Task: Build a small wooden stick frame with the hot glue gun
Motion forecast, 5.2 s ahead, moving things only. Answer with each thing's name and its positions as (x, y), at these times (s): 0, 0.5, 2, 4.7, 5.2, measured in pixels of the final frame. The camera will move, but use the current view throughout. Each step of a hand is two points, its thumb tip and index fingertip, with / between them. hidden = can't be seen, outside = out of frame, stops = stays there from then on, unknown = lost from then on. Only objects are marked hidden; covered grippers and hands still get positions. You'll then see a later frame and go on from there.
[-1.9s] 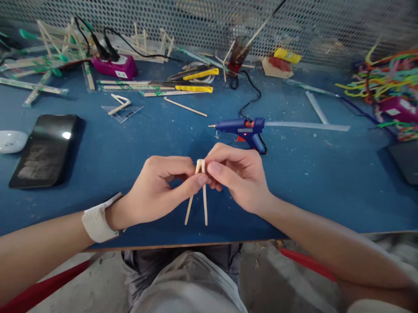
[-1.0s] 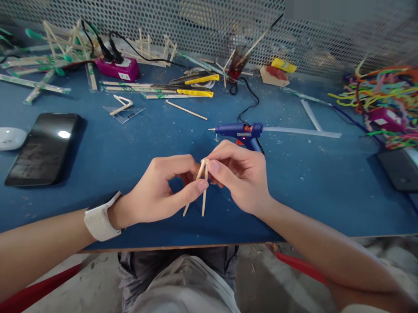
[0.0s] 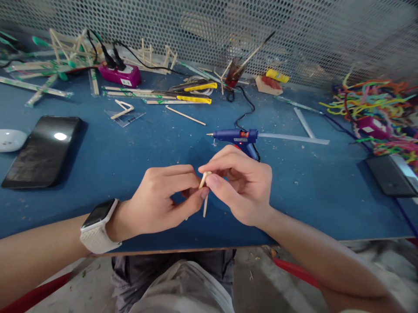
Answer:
V-shaped wooden stick frame: (203, 189) (204, 190) (208, 195) (206, 211) (206, 210)
left hand: (203, 185)/(192, 202) (205, 186)/(193, 203) (207, 196)/(199, 211) (203, 208)/(189, 220) (204, 207)/(188, 222)
right hand: (202, 176)/(198, 176) (203, 175)/(198, 178) (205, 189)/(208, 195) unknown

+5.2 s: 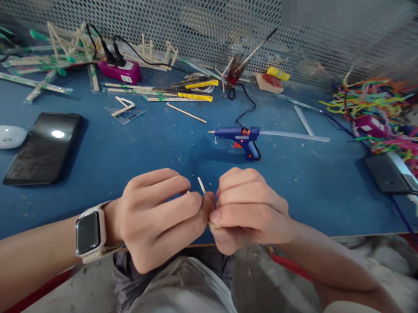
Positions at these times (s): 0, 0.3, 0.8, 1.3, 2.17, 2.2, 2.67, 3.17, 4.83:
V-shaped wooden stick frame: (209, 207) (209, 208) (210, 216) (210, 214) (210, 206) (210, 206) (209, 206) (212, 207) (208, 205)
left hand: (207, 203)/(191, 218) (204, 205)/(191, 217) (206, 205)/(193, 218) (206, 206)/(184, 223) (203, 198)/(187, 216) (203, 198)/(188, 215) (203, 200)/(185, 218) (202, 201)/(196, 207) unknown

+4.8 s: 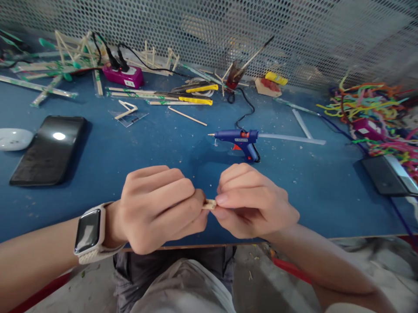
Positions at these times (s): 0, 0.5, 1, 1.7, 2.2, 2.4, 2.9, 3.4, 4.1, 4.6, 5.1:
V-shaped wooden stick frame: (209, 204) (206, 197) (209, 198) (213, 208) (212, 211) (207, 200) (203, 198) (216, 191) (216, 187) (214, 183) (219, 198)
right hand: (204, 207)/(212, 204) (202, 200)/(208, 195) (203, 200)/(200, 188) (203, 211)/(209, 219) (198, 207)/(217, 197) (199, 197)/(207, 193) (203, 196)/(211, 193) (206, 193)/(215, 192) (203, 194)/(214, 189) (206, 187)/(210, 179) (212, 196)/(215, 197)

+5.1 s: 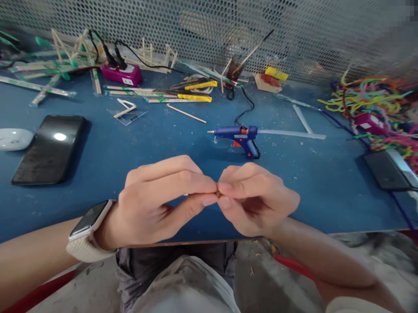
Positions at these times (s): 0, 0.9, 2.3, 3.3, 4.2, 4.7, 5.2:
V-shaped wooden stick frame: (217, 194) (206, 180) (204, 179) (195, 172) (192, 166) (197, 196) (194, 181)
blue hot glue gun: (239, 135) (239, 135) (239, 135) (239, 135) (255, 111) (258, 144) (238, 136)
left hand: (215, 192)/(214, 196) (206, 167)/(208, 174) (213, 178)/(205, 182) (198, 161)/(195, 164) (203, 166)/(194, 178) (216, 187)/(210, 204) (206, 170)/(208, 185)
right hand: (211, 192)/(214, 193) (214, 162)/(212, 165) (196, 187)/(199, 186) (276, 132)/(270, 122) (242, 123)/(230, 132) (260, 145)/(231, 162) (246, 144)/(233, 163)

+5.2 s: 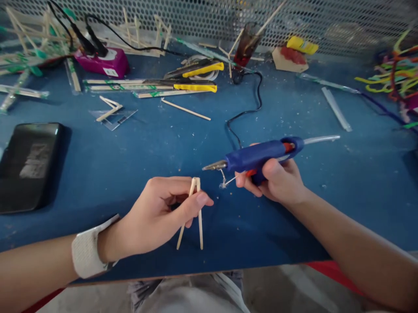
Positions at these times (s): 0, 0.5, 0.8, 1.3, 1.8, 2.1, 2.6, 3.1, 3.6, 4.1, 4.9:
blue hot glue gun: (260, 159) (247, 161) (245, 163) (246, 161) (249, 159) (247, 161) stops
right hand: (269, 162)/(247, 180) (255, 157)/(244, 178) (254, 158)/(246, 181) (255, 158)/(249, 183) (265, 152)/(240, 178) (261, 157)/(239, 179) (256, 158)/(244, 181) (252, 160)/(249, 181) (253, 163)/(248, 186) (253, 162)/(247, 185) (258, 160)/(249, 185)

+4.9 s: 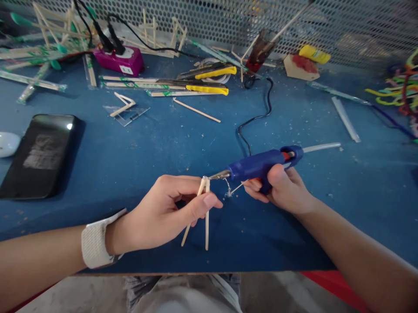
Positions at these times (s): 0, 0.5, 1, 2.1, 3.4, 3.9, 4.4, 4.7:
blue hot glue gun: (261, 167) (261, 167) (261, 168) (263, 132) (268, 135) (263, 136) (268, 134) (269, 134)
right hand: (272, 164)/(258, 188) (272, 164)/(253, 192) (274, 166)/(251, 191) (249, 137)/(263, 128) outside/(312, 117) (337, 113)/(289, 119) (310, 120)/(282, 122) (310, 120)/(284, 120)

